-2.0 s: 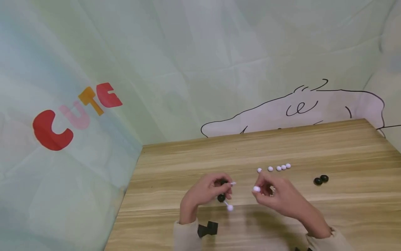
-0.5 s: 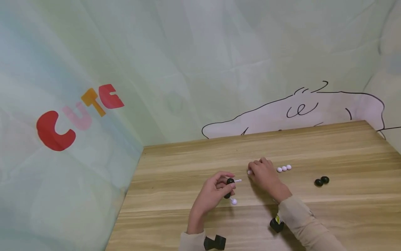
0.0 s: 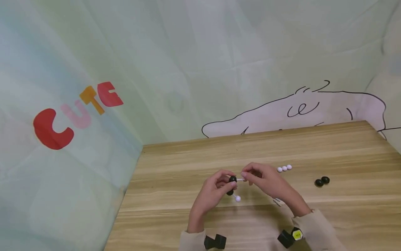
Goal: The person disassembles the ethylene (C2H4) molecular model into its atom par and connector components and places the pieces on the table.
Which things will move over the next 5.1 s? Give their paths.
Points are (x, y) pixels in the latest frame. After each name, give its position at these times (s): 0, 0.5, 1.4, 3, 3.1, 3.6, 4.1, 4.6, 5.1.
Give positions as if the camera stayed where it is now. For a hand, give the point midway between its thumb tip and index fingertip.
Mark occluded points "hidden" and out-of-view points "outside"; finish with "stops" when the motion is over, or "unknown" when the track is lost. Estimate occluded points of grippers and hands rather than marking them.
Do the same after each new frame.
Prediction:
white atom ball: (238, 199) (238, 203) (230, 200) (237, 216) (223, 206) (229, 196) (234, 200) (225, 195) (216, 191)
white atom ball: hidden hidden hidden hidden (205, 197) (210, 190) (223, 185) (244, 190) (207, 176)
black atom ball: (232, 180) (235, 183) (229, 180) (262, 193) (292, 177) (332, 189) stops
black atom ball: (230, 192) (231, 196) (224, 193) hidden hidden (222, 187) (234, 189) (253, 199) (217, 180)
white connector stick: (241, 180) (241, 185) (254, 186) hidden (278, 205) stops
white connector stick: hidden hidden hidden (240, 203) (221, 193) (225, 182) (242, 185) (259, 200) (289, 199)
white connector stick: (234, 195) (234, 200) (227, 196) hidden hidden (225, 193) hidden hidden hidden
white connector stick: hidden hidden hidden hidden hidden (215, 189) (229, 187) (249, 194) (212, 179)
left hand: (228, 179) (231, 182) (222, 179) (231, 203) (218, 196) (217, 186) (229, 187) (248, 199) (211, 179)
right hand: (234, 173) (235, 184) (251, 187) (253, 191) (277, 180) (320, 186) (309, 180) (254, 201) (278, 198)

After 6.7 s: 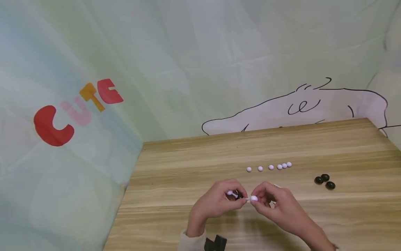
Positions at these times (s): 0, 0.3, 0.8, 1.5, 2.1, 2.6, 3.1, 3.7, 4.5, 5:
white atom ball: (254, 199) (271, 191) (253, 170) (239, 169) stops
white atom ball: (230, 192) (212, 187) (216, 188) (221, 191) (220, 182) (228, 192) (223, 187) (217, 182) (251, 195) (259, 203)
black atom ball: (239, 195) (220, 189) (227, 189) (232, 192) (229, 185) (235, 197) (229, 193) (222, 188) (238, 197) (246, 204)
white connector stick: (247, 199) (228, 190) (234, 186) (239, 189) (236, 183) (241, 198) (259, 203) (278, 209) hidden hidden
white connector stick: (235, 195) (217, 189) (221, 189) (227, 192) (225, 184) (232, 196) (226, 192) (220, 186) (245, 195) (252, 204)
left hand: (238, 199) (222, 191) (223, 189) (228, 191) (225, 184) (230, 197) unknown
right hand: (243, 198) (257, 191) (244, 170) (232, 167) (230, 170) (234, 198) unknown

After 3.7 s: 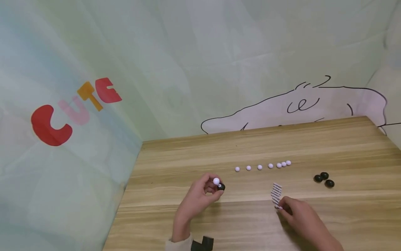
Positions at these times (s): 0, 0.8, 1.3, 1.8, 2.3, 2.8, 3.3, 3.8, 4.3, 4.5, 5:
white atom ball: (216, 181) (250, 194) (259, 202) (279, 180) (265, 161) (262, 161) stops
black atom ball: (221, 187) (238, 196) (245, 202) (234, 198) (224, 193) (227, 195) (229, 195) (232, 192) (236, 196) (237, 197) (237, 203)
white connector stick: (219, 185) (244, 194) (252, 203) (241, 199) (230, 194) (234, 196) (236, 196) (241, 193) (242, 196) (243, 199) (244, 204)
left hand: (215, 186) (235, 196) (245, 204) unknown
right hand: (269, 208) (260, 198) (247, 200) (264, 179) (256, 160) (254, 160) (254, 161) (245, 169) (235, 195) (236, 197) (239, 203)

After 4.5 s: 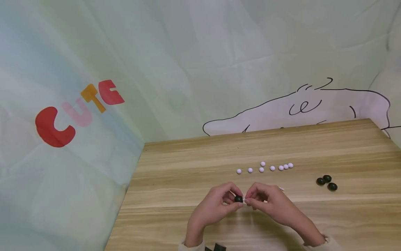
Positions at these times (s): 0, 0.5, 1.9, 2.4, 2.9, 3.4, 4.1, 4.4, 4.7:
black atom ball: (238, 199) (239, 205) (199, 192) (210, 194) (227, 197) (239, 196) (265, 189) (277, 187) (285, 187)
white connector stick: (244, 201) (245, 206) hidden (279, 216) stops
left hand: (235, 200) (235, 204) (199, 191) (206, 194) (223, 196) (233, 195) (259, 188) (270, 187) (278, 186)

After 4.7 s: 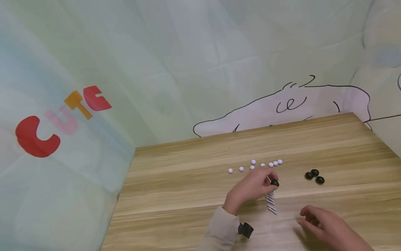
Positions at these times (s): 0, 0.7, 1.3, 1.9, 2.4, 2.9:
black atom ball: (274, 183) (297, 183) (303, 181) (306, 182) stops
left hand: (268, 183) (289, 182) (292, 179) (294, 179) stops
right hand: (288, 217) (297, 218) (302, 221) stops

